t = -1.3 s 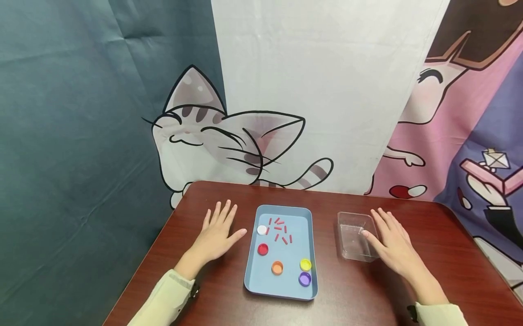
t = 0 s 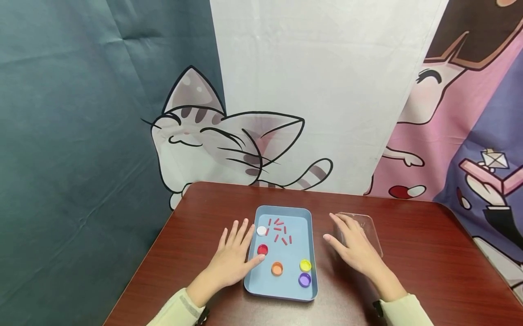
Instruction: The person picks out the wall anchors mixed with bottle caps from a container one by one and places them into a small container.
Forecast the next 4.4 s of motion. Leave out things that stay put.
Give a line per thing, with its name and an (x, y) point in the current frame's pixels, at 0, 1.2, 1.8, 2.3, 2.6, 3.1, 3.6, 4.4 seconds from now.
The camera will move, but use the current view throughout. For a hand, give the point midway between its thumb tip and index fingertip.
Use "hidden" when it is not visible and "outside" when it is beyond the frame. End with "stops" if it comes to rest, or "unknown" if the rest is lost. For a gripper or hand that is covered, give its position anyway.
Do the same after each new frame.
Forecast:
left hand: (258, 241) (268, 266) (270, 269) stops
right hand: (327, 227) (304, 232) (295, 236) (291, 239) (291, 240) stops

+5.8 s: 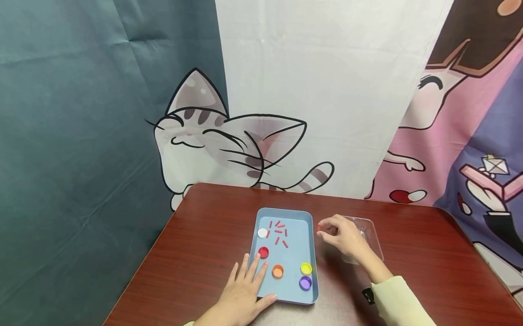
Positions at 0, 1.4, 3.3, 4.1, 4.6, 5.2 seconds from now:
red wall anchor: (319, 228) (358, 229) hidden hidden (353, 244) (353, 244)
right hand: (319, 233) (359, 234) (320, 230) (299, 239) (293, 241) (287, 245)

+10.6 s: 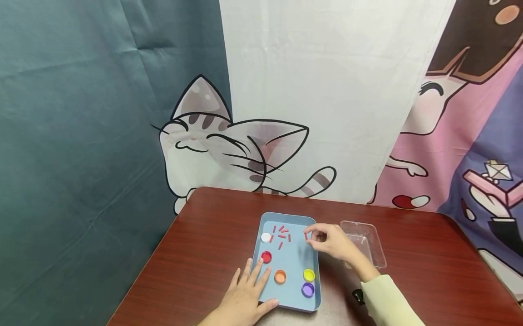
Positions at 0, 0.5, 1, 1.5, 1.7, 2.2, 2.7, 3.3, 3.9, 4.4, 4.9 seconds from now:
red wall anchor: (306, 236) (329, 233) (352, 233) (367, 236) (368, 237) (363, 256) stops
right hand: (306, 241) (330, 237) (353, 238) (369, 241) (372, 242) (371, 240) (353, 237) (329, 233) (310, 232) (299, 234) (295, 237)

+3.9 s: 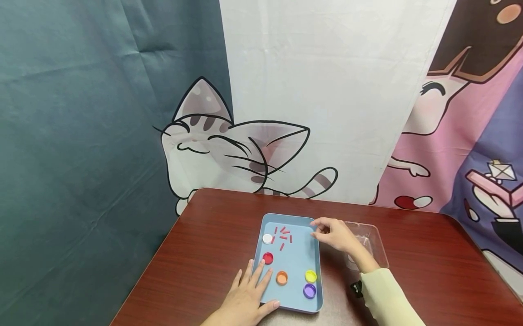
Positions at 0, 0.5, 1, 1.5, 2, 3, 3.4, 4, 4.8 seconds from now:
red wall anchor: (291, 238) (291, 238) (291, 238) (291, 238) (291, 238) (291, 238) (293, 238) (312, 228) (336, 226)
right hand: (312, 233) (301, 235) (297, 238) (295, 240) (290, 240) (290, 241) (293, 239) (312, 231) (337, 230)

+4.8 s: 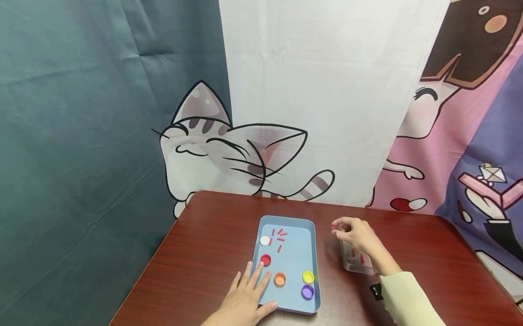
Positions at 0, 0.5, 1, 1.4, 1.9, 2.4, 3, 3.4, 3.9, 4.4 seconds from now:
red wall anchor: (333, 227) (345, 230) (354, 231) (348, 241) hidden hidden hidden hidden hidden hidden
right hand: (335, 231) (348, 234) (355, 235) (355, 234) (339, 232) (322, 232) (302, 236) (291, 239) (284, 246) (280, 251)

